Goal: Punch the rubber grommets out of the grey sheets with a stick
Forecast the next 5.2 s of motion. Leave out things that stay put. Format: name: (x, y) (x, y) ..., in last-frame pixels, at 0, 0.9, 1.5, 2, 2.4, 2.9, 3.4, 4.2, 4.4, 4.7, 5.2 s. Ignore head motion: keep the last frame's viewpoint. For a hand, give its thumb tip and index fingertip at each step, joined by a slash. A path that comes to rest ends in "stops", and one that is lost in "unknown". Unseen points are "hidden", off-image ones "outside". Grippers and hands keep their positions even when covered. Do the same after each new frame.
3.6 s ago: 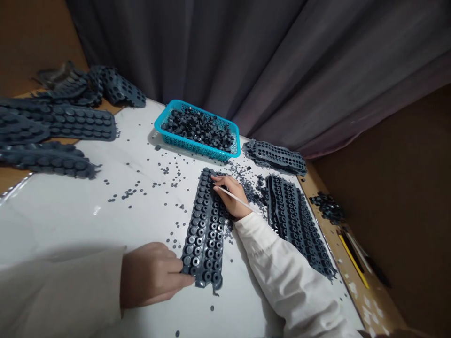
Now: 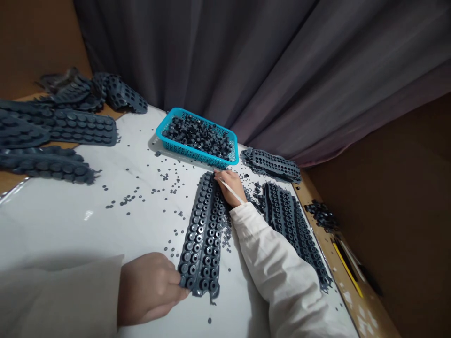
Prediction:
white punching stick: (233, 192) (242, 325) outside outside outside outside outside outside outside (263, 304) (281, 252)
left hand: (175, 295)/(186, 297) (172, 291)/(178, 293) (170, 293)/(171, 298) (169, 293)/(174, 298) (170, 290)/(174, 297) (167, 293)/(179, 296) stops
right hand: (215, 178)/(214, 179) (199, 299)/(200, 299) (185, 304)/(188, 309) (188, 307)/(188, 305) (187, 306)/(189, 310) (191, 299)/(190, 300) (189, 299)/(181, 303) (192, 290)/(181, 281) (195, 281)/(185, 279) (229, 250)/(225, 248) (243, 233)/(243, 235)

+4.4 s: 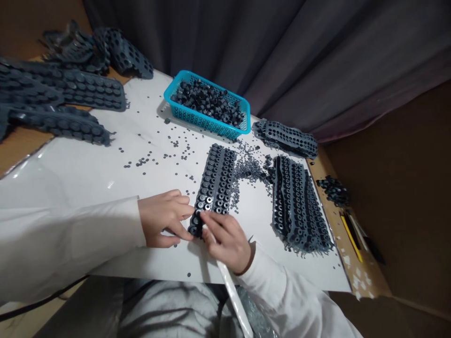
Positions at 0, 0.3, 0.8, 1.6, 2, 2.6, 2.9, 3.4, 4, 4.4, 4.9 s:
white punching stick: (230, 284) (266, 249) (288, 210) (265, 236) (236, 268) (239, 274) (243, 250) (240, 265) (241, 256) (243, 228) (244, 218)
right hand: (205, 230)/(197, 226) (237, 208)/(233, 206) (251, 194)/(251, 196) (230, 218)/(229, 218) (207, 239)/(204, 241) (205, 228)/(202, 233) (209, 225)/(207, 225) (209, 220)/(203, 222) (209, 216)/(204, 217) (211, 208)/(207, 209) (216, 196)/(211, 198)

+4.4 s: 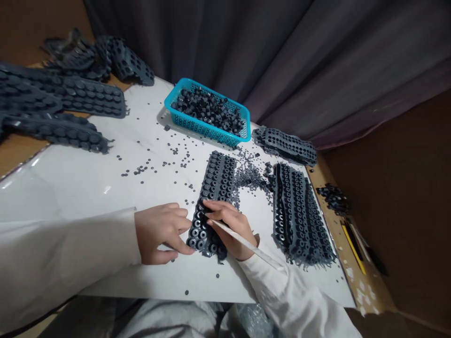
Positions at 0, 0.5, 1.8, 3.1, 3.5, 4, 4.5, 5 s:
white punching stick: (245, 242) (245, 231) (245, 208) (243, 209) (249, 196) (244, 205) (247, 202) (236, 207)
right hand: (210, 220)/(207, 221) (216, 207)/(211, 208) (221, 189)/(216, 190) (220, 189)/(215, 191) (217, 185)/(215, 185) (213, 194)/(212, 195) (219, 185)/(216, 187) (216, 187)/(211, 189)

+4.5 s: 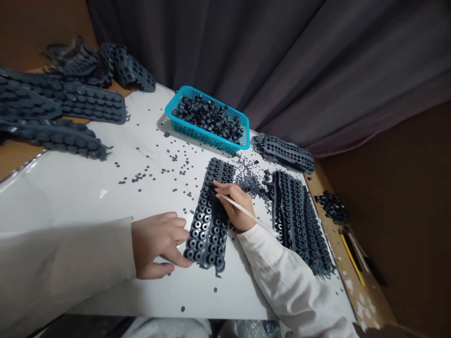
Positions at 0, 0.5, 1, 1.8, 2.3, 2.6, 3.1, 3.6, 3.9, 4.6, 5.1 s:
white punching stick: (247, 212) (235, 217) (244, 201) (243, 200) (243, 194) (248, 185) (253, 200) (256, 189) (239, 194) (235, 201) (244, 187)
right hand: (219, 194)/(215, 196) (215, 195)/(209, 197) (215, 188)/(212, 189) (215, 189)/(212, 190) (223, 176)/(218, 176) (215, 175)/(214, 175) (225, 183)/(223, 182) (226, 178)/(224, 178) (217, 184)/(215, 184) (220, 180)/(213, 180) (227, 172)/(224, 173)

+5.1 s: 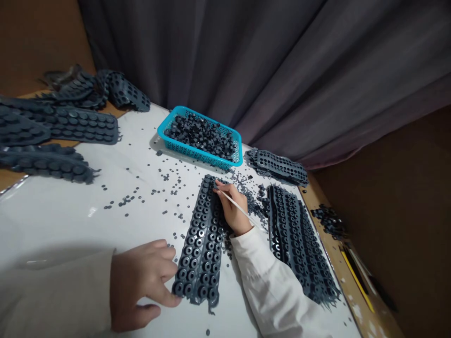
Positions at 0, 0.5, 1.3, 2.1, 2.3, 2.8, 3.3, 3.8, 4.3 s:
white punching stick: (237, 207) (233, 207) (238, 202) (237, 193) (236, 196) (239, 189) (235, 190) (251, 191) (283, 231)
left hand: (152, 304)/(178, 306) (155, 307)/(179, 306) (152, 305)/(178, 306) (154, 304)/(178, 307) (152, 305)/(178, 307) (150, 304)/(179, 307) (152, 303)/(178, 306) (148, 301)/(178, 306) (196, 221)/(202, 216)
right hand: (220, 191)/(217, 192) (212, 197)/(210, 197) (212, 192)/(211, 192) (213, 185)/(211, 186) (213, 183)/(211, 185) (216, 179)/(214, 180) (216, 177)/(213, 179) (232, 177)/(230, 178) (254, 212)/(252, 214)

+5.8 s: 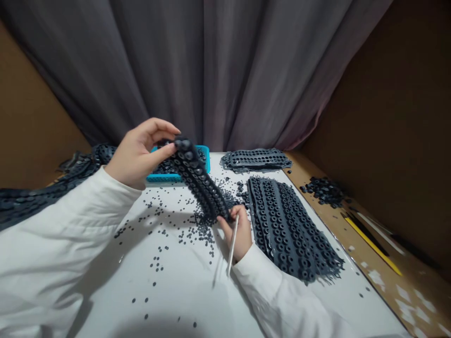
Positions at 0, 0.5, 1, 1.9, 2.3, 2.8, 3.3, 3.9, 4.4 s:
white punching stick: (233, 244) (246, 236) (257, 229) (325, 261) (352, 266) (344, 282) (259, 318) (208, 318) (252, 255)
grey rubber grommet sheet: (202, 181) (191, 194) (200, 189) (232, 210) (290, 212) (293, 224) stops
left hand: (178, 147)/(176, 135) (146, 173)/(145, 171) (152, 183)/(151, 182) unknown
right hand: (221, 218)/(232, 217) (231, 209)/(244, 212) (238, 206)/(253, 209) (292, 224)/(316, 233) (331, 254)/(353, 267) (345, 262)/(366, 283) (222, 299)/(227, 313) (191, 302)/(166, 321) (222, 237)/(204, 236)

